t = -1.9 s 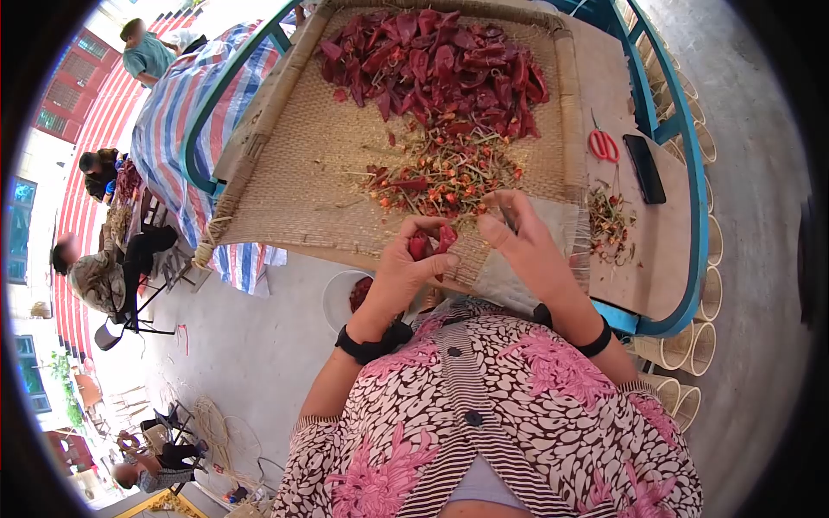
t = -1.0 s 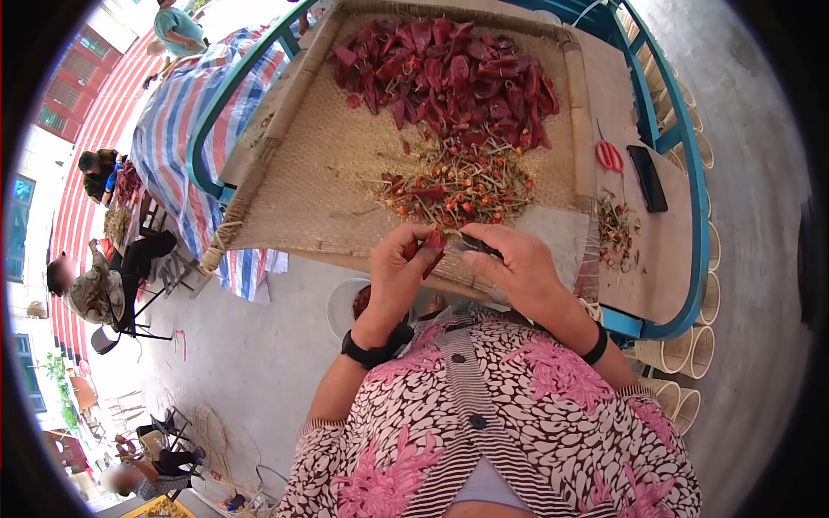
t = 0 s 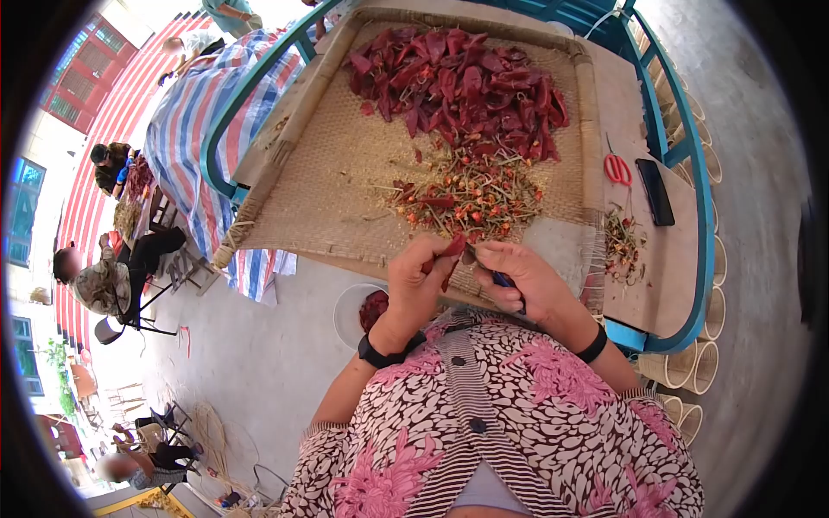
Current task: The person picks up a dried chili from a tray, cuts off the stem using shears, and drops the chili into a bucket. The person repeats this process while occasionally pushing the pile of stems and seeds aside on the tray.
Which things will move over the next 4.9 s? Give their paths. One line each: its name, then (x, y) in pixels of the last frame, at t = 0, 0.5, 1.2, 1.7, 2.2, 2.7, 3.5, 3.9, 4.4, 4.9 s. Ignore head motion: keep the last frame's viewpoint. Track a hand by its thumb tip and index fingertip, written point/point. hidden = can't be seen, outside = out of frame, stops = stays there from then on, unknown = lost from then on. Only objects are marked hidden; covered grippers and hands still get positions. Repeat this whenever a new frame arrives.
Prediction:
blue-handled shears: (500, 277) (482, 246) (488, 281) (497, 278) (494, 279) (525, 255) (523, 272) (488, 242) stops
small bunch of dried red chilies: (451, 254) (451, 240) (448, 264) (455, 264) (456, 254) (408, 223) (420, 202) (419, 226) (423, 231) (429, 238)
dried red chili: (440, 202) (440, 202) (440, 202) (440, 202) (440, 202) (440, 202) (446, 199) (448, 226) (449, 227) (453, 232)
left hand: (452, 253)/(453, 251) (451, 248)/(446, 238) (438, 255)/(440, 255) (447, 244)/(452, 239) (462, 260)/(462, 261) (420, 235)/(409, 230) (448, 211)/(443, 202) (447, 235)/(445, 226) (448, 233)/(443, 229) (455, 238)/(451, 228)
right hand: (486, 249)/(475, 261) (474, 254)/(472, 239) (481, 254)/(473, 272) (491, 253)/(475, 258) (502, 244)/(487, 259) (521, 224)/(499, 237) (514, 236)/(498, 247) (477, 254)/(477, 227) (480, 256)/(482, 236) (475, 256)/(475, 238)

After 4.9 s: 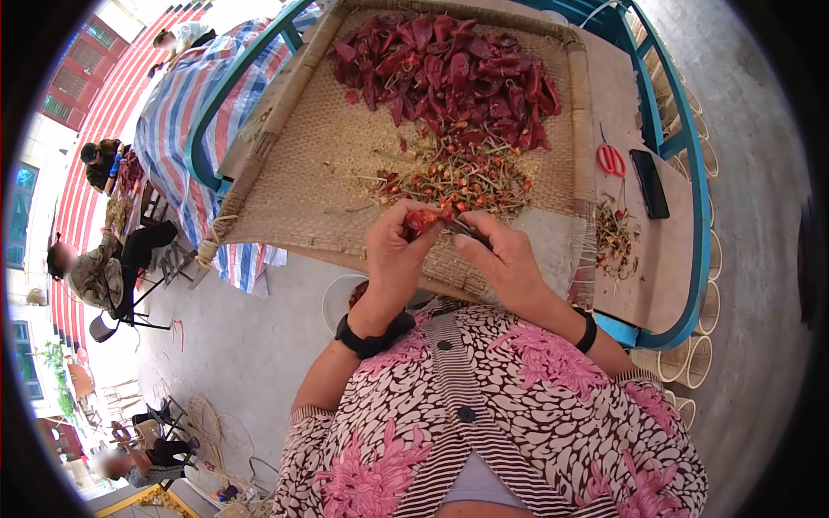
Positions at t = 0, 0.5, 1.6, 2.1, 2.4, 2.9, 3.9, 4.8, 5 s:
blue-handled shears: (470, 232) (473, 232) (486, 229) (514, 202) (524, 209) (526, 214) (539, 270) (484, 240) (489, 247)
small bunch of dried red chilies: (414, 224) (408, 226) (399, 245) (395, 271) (325, 306) (353, 309) hidden hidden hidden
dried red chili: (438, 218) (438, 220) (428, 245) (420, 279) (332, 308) (359, 312) hidden hidden hidden
dried red chili: hidden hidden hidden hidden hidden hidden (392, 99) (438, 226) (449, 231)
left hand: (440, 224)/(436, 214) (436, 226)/(433, 220) (419, 239)/(421, 233) (418, 282)/(421, 277) (341, 310)/(336, 305) (354, 321)/(353, 306) (398, 105)/(387, 102) (430, 215)/(436, 207) (442, 221)/(444, 214)
right hand: (460, 241)/(459, 224) (463, 236)/(458, 225) (466, 231)/(457, 220) (491, 200)/(490, 195) (511, 199)/(507, 196) (511, 213)/(509, 209) (521, 275)/(517, 270) (471, 247)/(479, 221) (475, 254)/(485, 224)

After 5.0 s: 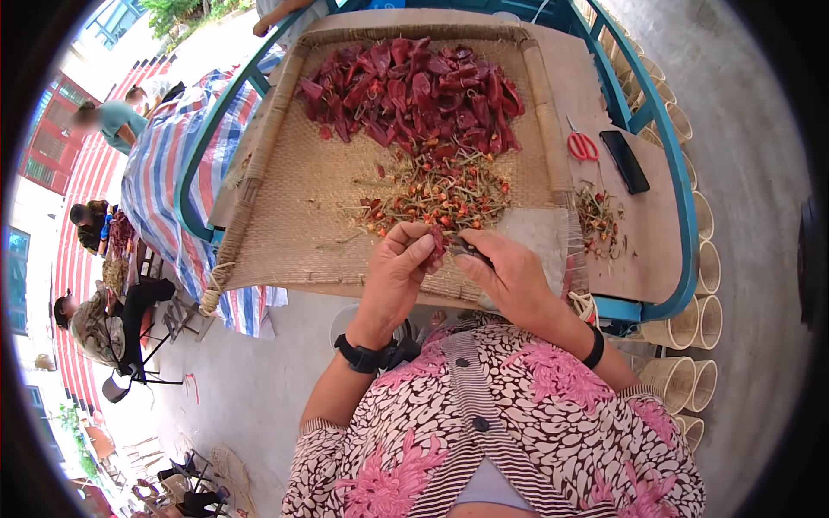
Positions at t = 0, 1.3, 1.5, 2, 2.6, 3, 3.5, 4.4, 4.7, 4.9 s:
blue-handled shears: (474, 253) (451, 248) (462, 234) (458, 235) (462, 268) (487, 254) (493, 255) (474, 230) (483, 246) (488, 243)
dried red chili: (434, 245) (426, 249) (428, 231) (433, 234) (430, 243) (402, 250) (416, 256) (404, 252) (364, 185) (376, 136)
left hand: (426, 237)/(427, 230) (415, 256)/(416, 248) (430, 240)/(424, 224) (438, 244)/(437, 240) (414, 247)/(431, 244) (396, 255)/(410, 256) (413, 263)/(426, 248) (417, 250)/(418, 239) (377, 197)/(365, 185) (379, 150)/(374, 133)
right hand: (462, 261)/(467, 232) (451, 248)/(445, 256) (451, 239)/(455, 227) (449, 239)/(446, 238) (460, 241)/(447, 266) (489, 221)/(469, 237) (480, 221)/(458, 235) (457, 231)/(464, 212) (471, 216)/(462, 226) (479, 206)/(470, 215)

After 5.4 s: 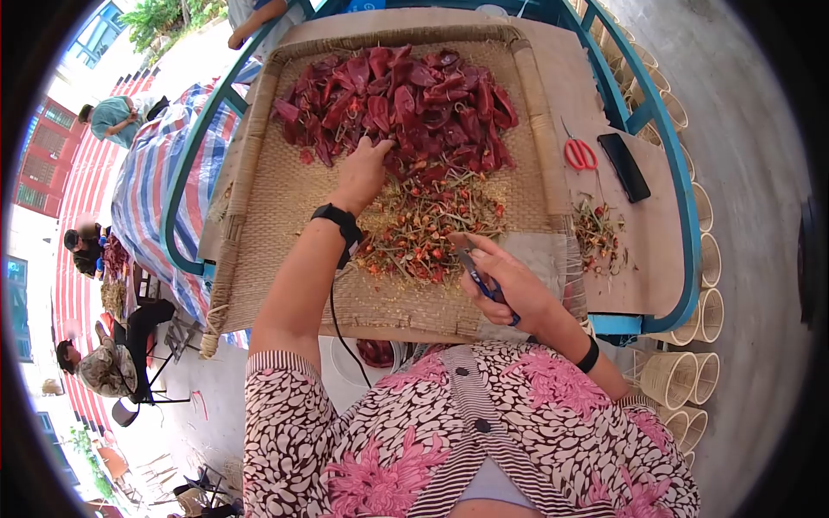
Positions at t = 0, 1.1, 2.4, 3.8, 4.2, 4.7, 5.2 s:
blue-handled shears: (484, 282) (478, 262) (440, 289) (474, 319) (470, 323) (498, 271) (497, 269)
dried red chili: hidden (382, 204) (397, 302) (422, 330) (403, 317) (394, 299) hidden
dried red chili: (390, 153) (400, 193) (410, 281) (429, 290) (420, 298) (398, 291) (385, 203)
left hand: (377, 166)/(391, 143) (392, 210)/(387, 196) (402, 290)/(397, 281) (424, 295)/(429, 293) (431, 304)/(426, 298) (405, 298)/(391, 298) (382, 211)/(377, 194)
right hand: (479, 254)/(458, 239) (465, 268)/(468, 251) (436, 300)/(437, 278) (459, 291)/(452, 310) (452, 296)/(448, 315) (496, 235)/(475, 253) (489, 238)/(466, 255)

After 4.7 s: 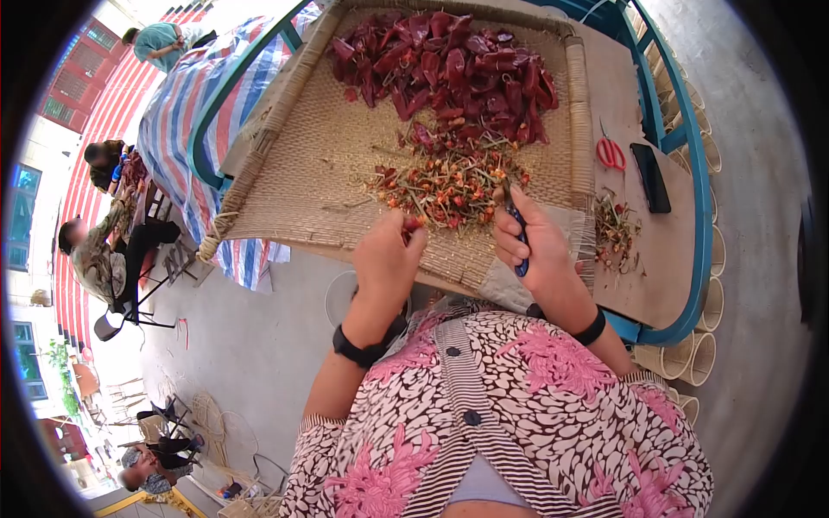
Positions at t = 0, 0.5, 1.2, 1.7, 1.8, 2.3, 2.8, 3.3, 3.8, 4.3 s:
blue-handled shears: (517, 223) (516, 225) (522, 242) (486, 202) (476, 202) (467, 213) (471, 217) (462, 221) (473, 263) (498, 227)
dried red chili: (408, 232) hidden hidden (406, 196) (411, 214) (422, 237) (432, 250) (407, 230) (422, 245) (327, 269)
dried red chili: (413, 224) (419, 141) (434, 134) (415, 198) (417, 208) (423, 228) (429, 242) (413, 228) (417, 240) (328, 261)
dried red chili: (422, 135) (422, 135) (439, 131) (425, 186) (427, 197) (436, 205) (444, 208) (440, 215) (435, 227) (341, 253)
left hand: (419, 233)/(404, 230) (415, 148)/(414, 132) (435, 140)/(436, 120) (426, 191)/(423, 170) (421, 199)/(420, 181) (414, 217)/(428, 201) (437, 223)/(439, 216) (440, 226)/(431, 209) (429, 245)/(427, 229) (346, 261)/(339, 252)
right hand: (522, 187)/(498, 199) (513, 195)/(488, 202) (512, 208)/(493, 216) (473, 211)/(484, 188) (467, 213)/(477, 185) (462, 224)/(468, 200) (462, 224)/(467, 211) (471, 216)/(456, 229) (462, 230)/(451, 248) (495, 193)/(466, 201)

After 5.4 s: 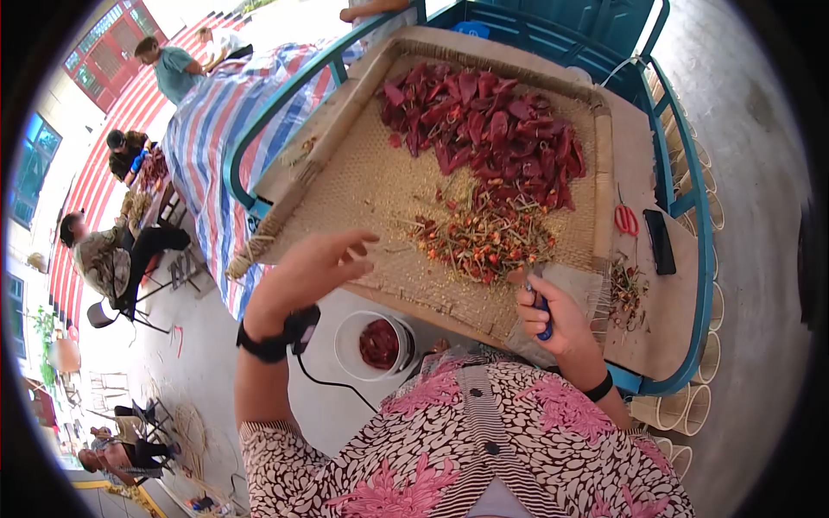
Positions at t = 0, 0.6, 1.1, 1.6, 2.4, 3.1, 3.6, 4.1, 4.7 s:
blue-handled shears: (539, 303) (550, 305) (556, 297) (527, 292) (531, 293) (516, 266) (506, 281) (502, 284) (512, 289)
dried red chili: hidden hidden hidden (424, 204) (453, 212) (464, 263) (463, 267) (474, 275) (483, 284)
pile of dried red chilies: (483, 128) (489, 124) (494, 130) (488, 136) (497, 144) stops
left hand: (368, 266)/(373, 242) (412, 109)/(399, 80) (444, 142)/(443, 139) (424, 219)/(441, 190) (452, 232)/(457, 198) (476, 273)/(472, 259) (470, 275)/(468, 262) (478, 283)/(478, 276) (484, 290)/(487, 282)
right hand: (535, 275)/(518, 277) (538, 310)/(526, 302) (545, 296)/(536, 290) (515, 287)/(505, 282) (531, 273)/(521, 274) (509, 279)/(512, 257) (497, 288)/(501, 263) (498, 291)/(502, 274) (509, 292)/(503, 290)

